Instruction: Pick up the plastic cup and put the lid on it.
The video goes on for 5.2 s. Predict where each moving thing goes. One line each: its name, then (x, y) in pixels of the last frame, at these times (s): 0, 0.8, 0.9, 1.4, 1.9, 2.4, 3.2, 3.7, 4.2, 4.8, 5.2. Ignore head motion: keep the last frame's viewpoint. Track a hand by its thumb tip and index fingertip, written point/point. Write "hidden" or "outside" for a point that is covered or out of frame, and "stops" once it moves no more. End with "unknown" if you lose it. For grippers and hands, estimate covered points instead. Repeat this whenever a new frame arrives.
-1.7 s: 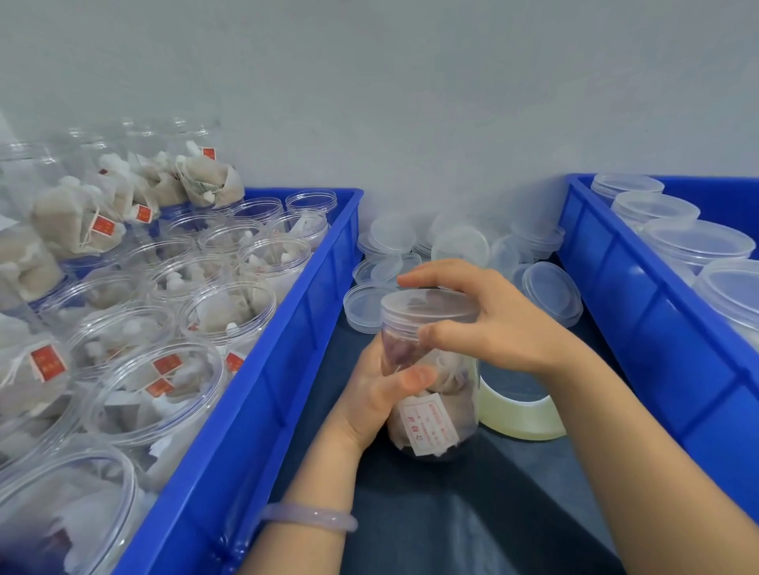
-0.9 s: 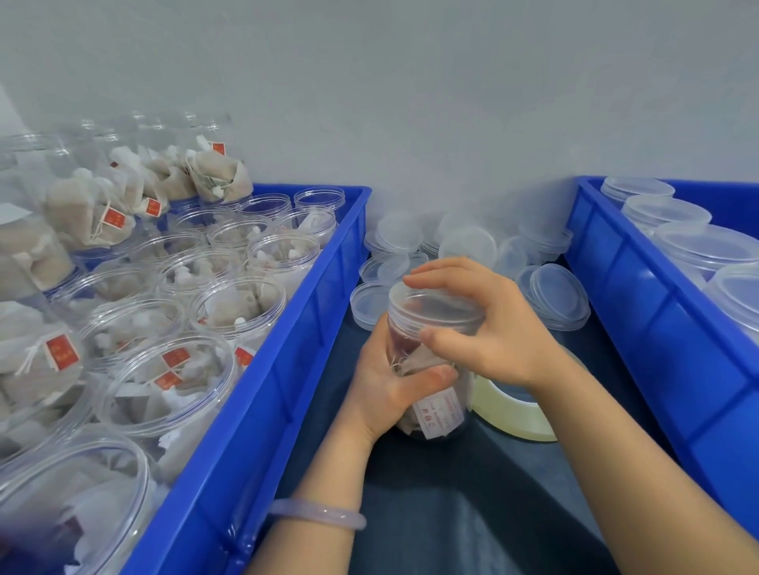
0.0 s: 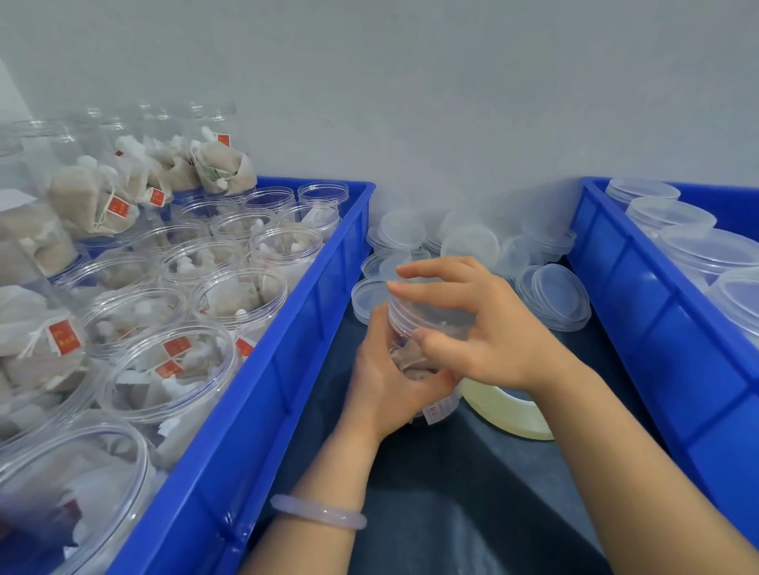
clear plastic cup of tea bags: (425, 362) (425, 359) (425, 358) (428, 358) (424, 354) (427, 352) (425, 357) (419, 347) (420, 350) (418, 347) (410, 342)
translucent round plastic lid: (432, 305) (430, 310) (429, 306) (453, 287) (431, 299) (433, 298) (422, 305) (417, 300) (416, 307) (416, 301) (409, 299)
left hand: (462, 365)/(422, 304) (469, 368)/(421, 295) (469, 367)/(424, 304) (467, 366)/(421, 301) (477, 372)/(419, 284) (479, 370)/(423, 293) (456, 363)/(419, 299) (460, 353)/(409, 295) (454, 357)/(416, 309) (452, 352)/(413, 297) (447, 347)/(411, 299)
right hand: (419, 335)/(382, 288) (416, 338)/(387, 300) (407, 331)/(381, 292) (428, 314)/(405, 258) (391, 321)/(393, 265) (394, 328)/(453, 283) (396, 338)/(398, 263) (403, 327)/(423, 294) (383, 345)/(387, 277) (376, 334)/(418, 252) (365, 319)/(429, 246)

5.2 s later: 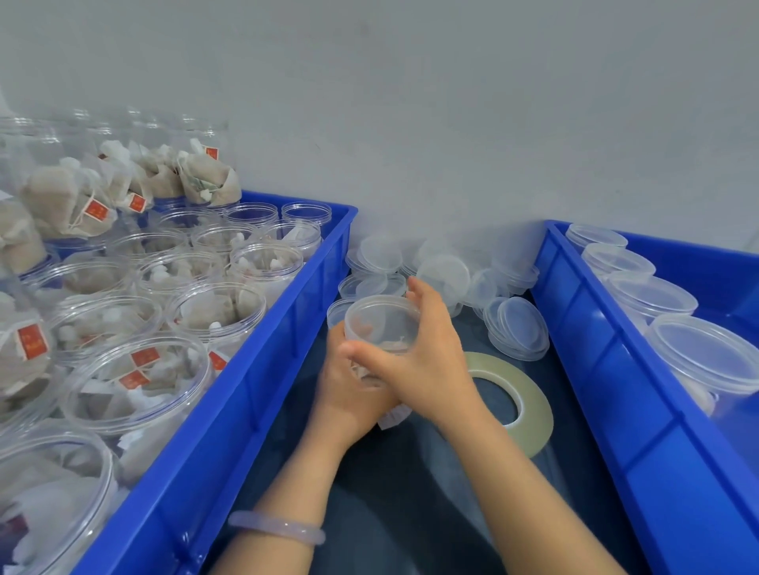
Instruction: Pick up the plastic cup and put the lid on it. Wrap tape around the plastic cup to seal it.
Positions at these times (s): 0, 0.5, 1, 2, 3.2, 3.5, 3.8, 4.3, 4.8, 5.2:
clear plastic cup of tea bags: (382, 365) (385, 351) (393, 347) (393, 347) (402, 352) (403, 353) (400, 357) (387, 394) (398, 411) (393, 389)
translucent round plastic lid: (383, 324) (387, 307) (393, 304) (393, 304) (401, 311) (402, 311) (398, 313) (386, 326) (399, 337) (401, 327)
yellowish tape roll: (491, 402) (488, 402) (474, 394) (496, 377) (471, 329) (472, 329) (468, 338) (501, 370) (509, 391) (516, 392)
left hand: (416, 372)/(385, 324) (413, 398)/(359, 386) (456, 424)/(438, 359) (433, 390)/(442, 396) (447, 352)/(398, 307) (444, 343)/(399, 308) (438, 341)/(393, 303) (388, 341)/(375, 307) (400, 354)/(394, 317) (400, 346)/(380, 293)
right hand: (340, 341)/(404, 275) (431, 430)/(452, 413) (472, 384)/(450, 405) (460, 389)/(452, 388) (428, 334)/(430, 338) (429, 333)/(431, 338) (423, 337)/(442, 314) (430, 343)/(428, 326) (433, 354)/(414, 307) (417, 354)/(423, 314)

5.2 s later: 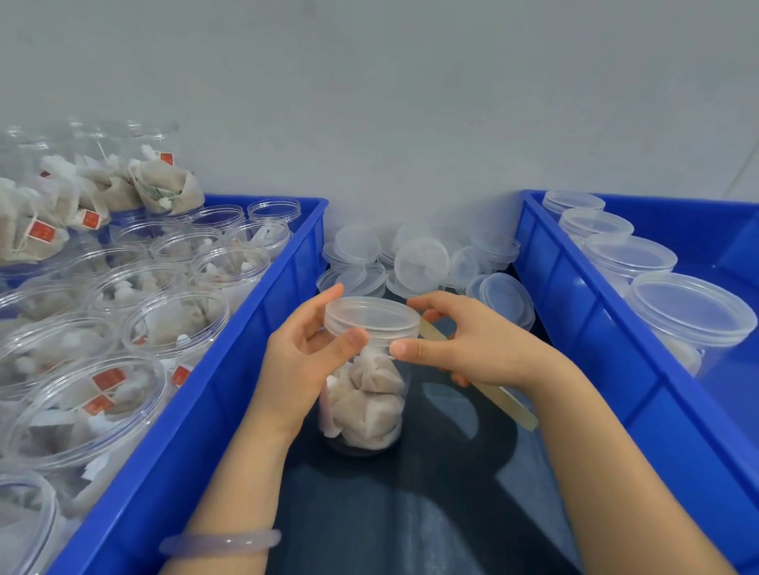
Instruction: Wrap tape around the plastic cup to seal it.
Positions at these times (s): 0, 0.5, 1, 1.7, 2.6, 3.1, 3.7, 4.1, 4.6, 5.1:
clear plastic cup of tea bags: (366, 384) (356, 385) (355, 398) (360, 387) (353, 395) (355, 396) (350, 386) (352, 382) (341, 385) (351, 383)
translucent round plastic lid: (371, 318) (354, 323) (353, 328) (363, 321) (353, 332) (354, 334) (346, 324) (352, 320) (337, 328) (347, 324)
yellowish tape roll: (477, 376) (461, 384) (470, 368) (472, 378) (470, 372) (464, 382) (463, 369) (456, 363) stops
left hand: (368, 339)/(347, 285) (395, 353)/(346, 292) (379, 351)/(352, 303) (395, 349)/(341, 281) (372, 360)/(344, 296) (388, 395)/(351, 296) (361, 364)/(325, 292) (367, 359)/(340, 296) (361, 361)/(323, 288) (376, 363)/(345, 288)
right hand: (386, 345)/(392, 301) (387, 390)/(365, 305) (389, 349)/(377, 323) (382, 350)/(375, 331) (381, 373)/(377, 330) (374, 373)/(369, 319) (383, 356)/(381, 312) (380, 345)/(382, 314) (373, 356)/(369, 315) (369, 346)/(373, 304)

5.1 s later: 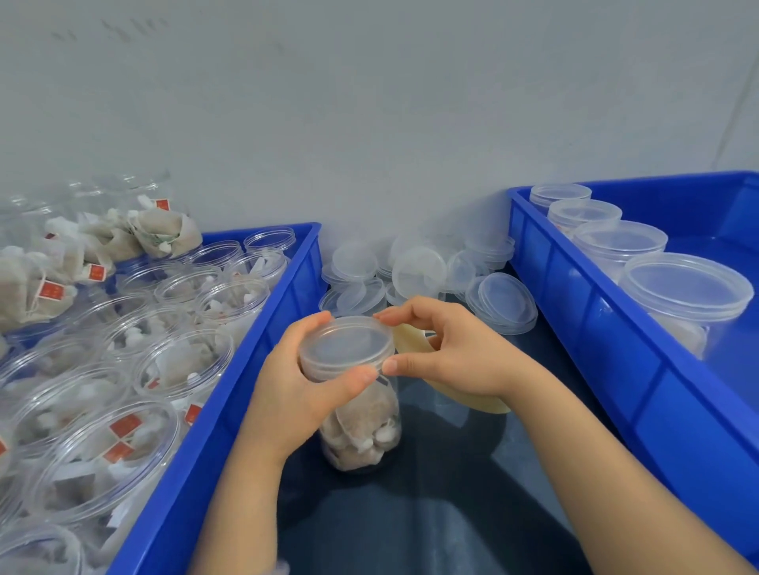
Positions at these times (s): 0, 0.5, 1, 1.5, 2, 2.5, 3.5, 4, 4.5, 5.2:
clear plastic cup of tea bags: (356, 403) (354, 405) (367, 397) (373, 392) (376, 388) (372, 380) (379, 384) (376, 401) (381, 397) outside
translucent round plastic lid: (346, 345) (360, 341) (362, 342) (367, 333) (362, 334) (357, 335) (364, 343) (365, 358) (370, 351) outside
yellowish tape roll: (451, 369) (466, 376) (446, 364) (467, 365) (498, 417) (482, 397) stops
left hand: (378, 381)/(342, 310) (416, 378)/(403, 318) (401, 358)/(391, 315) (401, 352)/(396, 319) (425, 370)/(391, 327) (312, 319)/(329, 306) (299, 330)/(343, 327) (313, 303)/(364, 315) (368, 300)/(411, 282) outside
right hand: (370, 365)/(370, 323) (395, 393)/(377, 327) (396, 368)/(396, 372) (410, 381)/(420, 402) (406, 434)/(418, 441) (406, 421)/(401, 362) (397, 348)/(382, 335) (386, 296)/(347, 320) (386, 307)/(358, 318) outside

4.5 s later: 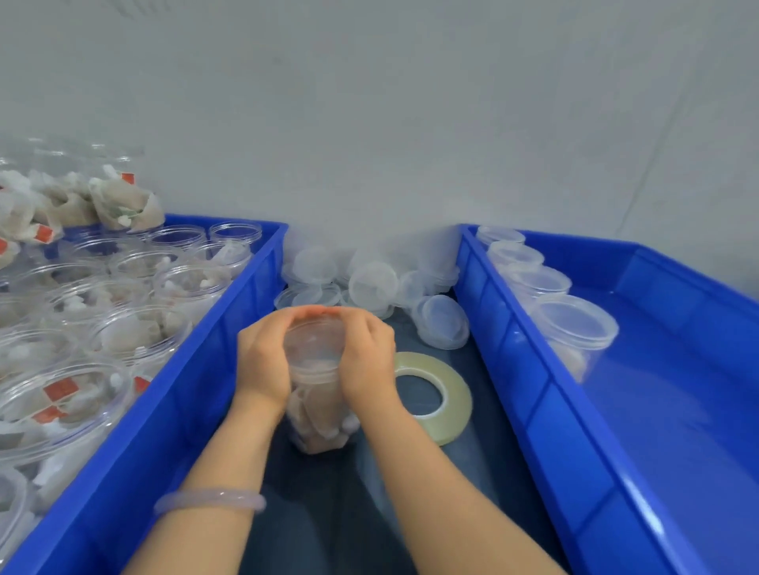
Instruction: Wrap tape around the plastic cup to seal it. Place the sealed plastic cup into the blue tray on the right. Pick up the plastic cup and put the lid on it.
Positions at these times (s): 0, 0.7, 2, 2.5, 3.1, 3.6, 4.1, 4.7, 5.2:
clear plastic cup of tea bags: (319, 391) (636, 357) hidden hidden (604, 410) (604, 410) (604, 410) hidden hidden
translucent round plastic lid: (317, 345) (658, 307) hidden hidden (603, 370) (603, 370) (603, 370) hidden hidden
clear plastic cup of tea bags: (193, 295) hidden (179, 301) (225, 203) (314, 354) (311, 361) (310, 359) (312, 359) (307, 366)
translucent round plastic lid: (444, 319) (444, 319) (444, 319) (444, 319) (444, 319) (436, 318) (419, 317) (410, 283) (301, 312)
left hand: (323, 297)/(361, 287) (626, 279)/(664, 265) (183, 302)/(200, 298) (214, 160)/(234, 158) (282, 310)/(295, 305) (266, 319)/(294, 305) (267, 326)/(292, 307) (267, 327)/(292, 309) (257, 327)/(289, 309)
right hand: (337, 306)/(311, 313) (727, 290)/(681, 264) (205, 319)/(189, 307) (195, 247)/(269, 198) (288, 413)/(322, 355) (424, 331)/(435, 316) (393, 338)/(422, 332) (389, 294)/(418, 265) (298, 341)/(295, 298)

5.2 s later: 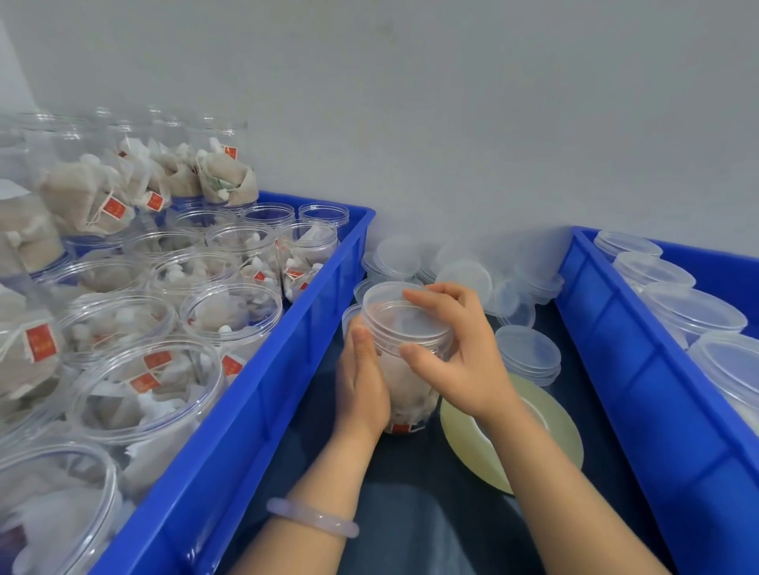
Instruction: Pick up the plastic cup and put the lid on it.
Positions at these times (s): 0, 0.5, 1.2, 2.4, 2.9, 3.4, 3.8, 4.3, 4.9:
translucent round plastic lid: (406, 312) (421, 303) (413, 323) (416, 326) (414, 330) (415, 330) (416, 329) (422, 333) (413, 322)
left hand: (354, 321)/(387, 304) (359, 321)/(390, 299) (364, 321)/(393, 305) (379, 318)/(398, 310) (366, 318)/(396, 311) (369, 318)/(397, 312) (382, 321)/(399, 313) (444, 384)/(417, 316) (434, 379)/(394, 312)
right hand: (402, 347)/(400, 294) (418, 333)/(423, 283) (407, 360)/(399, 309) (415, 333)/(424, 302) (452, 314)/(428, 309) (456, 318)/(438, 314) (413, 347)/(438, 293) (400, 380)/(421, 288) (382, 353)/(453, 295)

